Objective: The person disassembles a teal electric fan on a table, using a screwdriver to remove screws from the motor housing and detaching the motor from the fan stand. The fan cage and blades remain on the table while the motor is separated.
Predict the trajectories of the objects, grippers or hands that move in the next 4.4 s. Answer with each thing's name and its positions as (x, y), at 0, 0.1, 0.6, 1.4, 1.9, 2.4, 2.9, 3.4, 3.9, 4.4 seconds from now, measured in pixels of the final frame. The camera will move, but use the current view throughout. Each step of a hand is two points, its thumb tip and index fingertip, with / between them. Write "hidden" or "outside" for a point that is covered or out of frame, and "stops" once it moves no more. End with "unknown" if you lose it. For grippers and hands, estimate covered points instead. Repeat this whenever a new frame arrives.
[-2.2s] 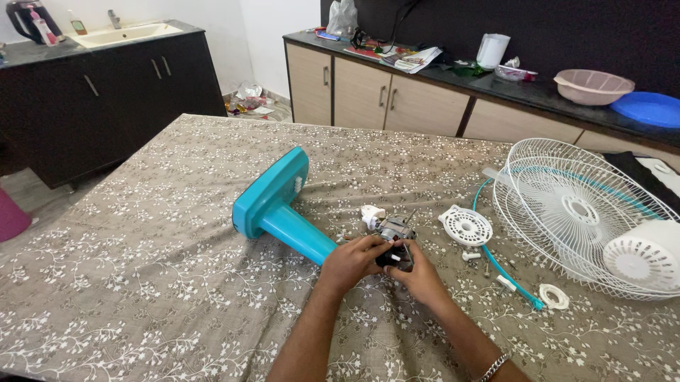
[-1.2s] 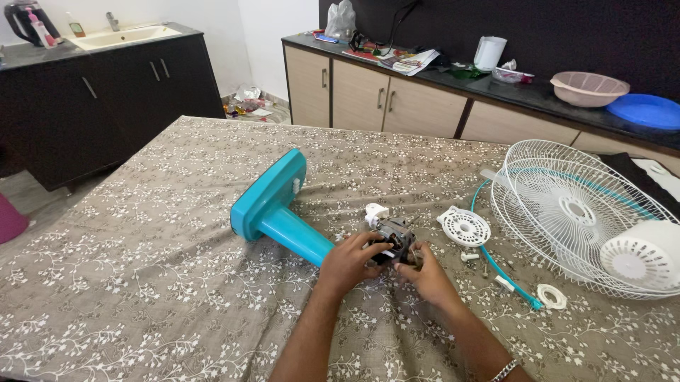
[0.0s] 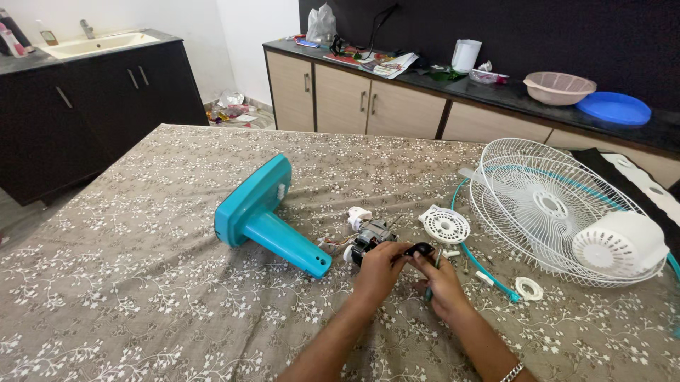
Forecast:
black gearbox cover: (421, 250) (421, 250) (423, 254) (426, 262) (425, 262) (457, 241) (484, 249) (472, 251) (465, 253) (465, 253)
left hand: (407, 257)/(408, 245) (408, 258)/(409, 244) (407, 259)/(405, 250) (407, 260)/(407, 252) (408, 263)/(406, 254) (430, 269)/(427, 262) (457, 262)/(454, 257) (403, 231)/(399, 221) (367, 269)/(353, 237) (357, 264)/(352, 239)
right hand: (418, 256)/(415, 252) (419, 256)/(418, 251) (417, 256)/(419, 255) (417, 262)/(424, 259) (416, 260)/(422, 260) (450, 241)/(450, 241) (478, 253)/(487, 247) (469, 253)/(485, 246) (398, 256)/(402, 257) (359, 257)/(368, 251)

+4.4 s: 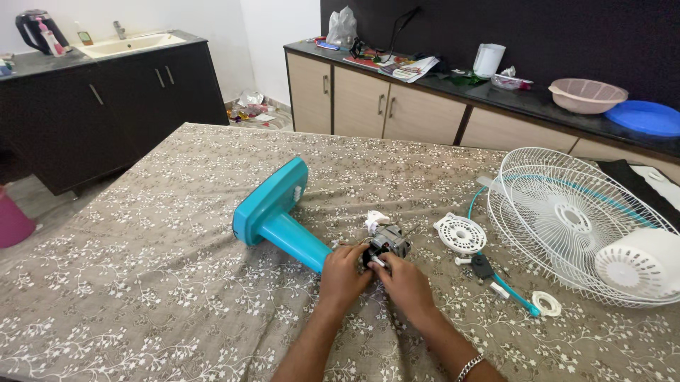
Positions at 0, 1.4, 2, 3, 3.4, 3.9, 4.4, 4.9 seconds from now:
green-handled screwdriver: hidden (419, 297) (420, 291) (413, 305) (448, 262) (499, 286) (498, 287) hidden
white plastic gear shaft: (378, 261) (412, 257) (416, 272) (404, 275) (440, 259) (503, 260) (495, 264) hidden
left hand: (370, 271)/(365, 246) (373, 272)/(370, 264) (372, 269)/(371, 261) (392, 281)/(389, 264) (400, 255)/(386, 235) (396, 253)/(384, 244) (385, 251)/(376, 239) (380, 273)/(367, 239)
right hand: (373, 264)/(381, 258) (426, 253)/(412, 262) (427, 258)/(418, 260) (408, 258)/(394, 268) (429, 261)/(427, 262) (485, 255)/(499, 253) (479, 264)/(495, 258) (482, 263)/(491, 253)

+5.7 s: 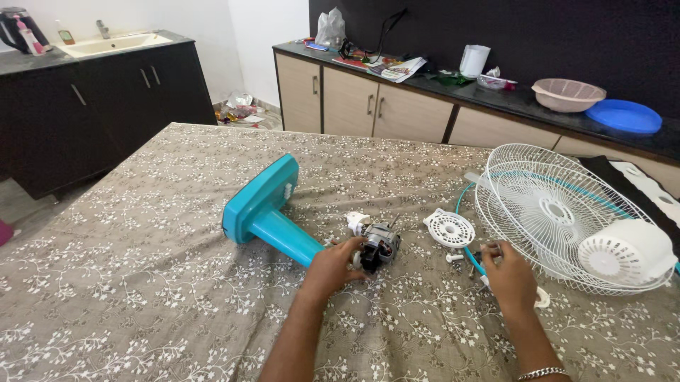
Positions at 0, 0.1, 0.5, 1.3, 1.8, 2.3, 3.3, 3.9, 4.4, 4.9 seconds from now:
green-handled screwdriver: hidden hidden (437, 269) hidden hidden hidden hidden (414, 248) (421, 248) (429, 241)
left hand: (367, 279)/(364, 240) (359, 273)/(363, 241) (356, 275)/(364, 248) (318, 244)/(302, 238) (311, 235)/(298, 226) (307, 239)/(306, 229) (288, 236)/(295, 228) (297, 234)/(250, 232) (392, 268)/(370, 233) (375, 270)/(386, 230)
right hand: (483, 250)/(491, 251) (471, 252)/(477, 254) (423, 265)/(425, 261) (364, 268)/(383, 226) (372, 272)/(391, 236) (372, 274)/(390, 236) (373, 281)/(392, 232) (399, 241)/(404, 234) (414, 243)/(408, 238) (414, 239)/(418, 233)

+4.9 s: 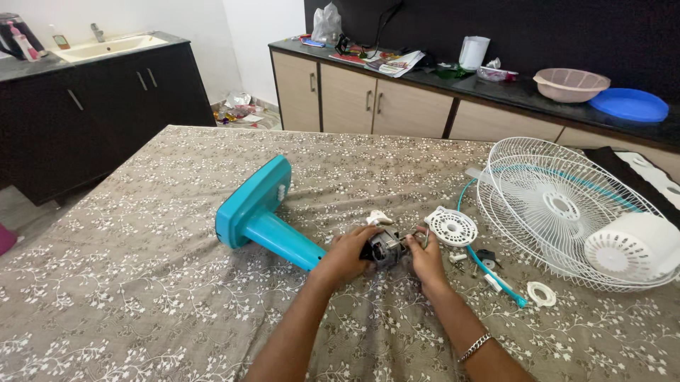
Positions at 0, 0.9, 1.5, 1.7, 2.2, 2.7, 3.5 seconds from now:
metal fan motor: (385, 249) (379, 249) (379, 248) (379, 248) (376, 249) (378, 231) (368, 226)
green-handled screwdriver: (426, 238) (428, 233) (426, 232) (423, 232) (405, 226) (382, 186) (364, 191)
left hand: (371, 269)/(381, 228) (284, 227)/(258, 233) (274, 224)/(281, 221) (279, 225)/(280, 223) (295, 230)/(289, 225) (298, 230)/(295, 224) (275, 236)/(265, 238)
right hand: (411, 236)/(415, 229) (410, 232)/(422, 228) (408, 232)/(404, 235) (408, 229)/(403, 234) (409, 220)/(402, 223) (373, 183)/(367, 189) (350, 201)/(366, 190)

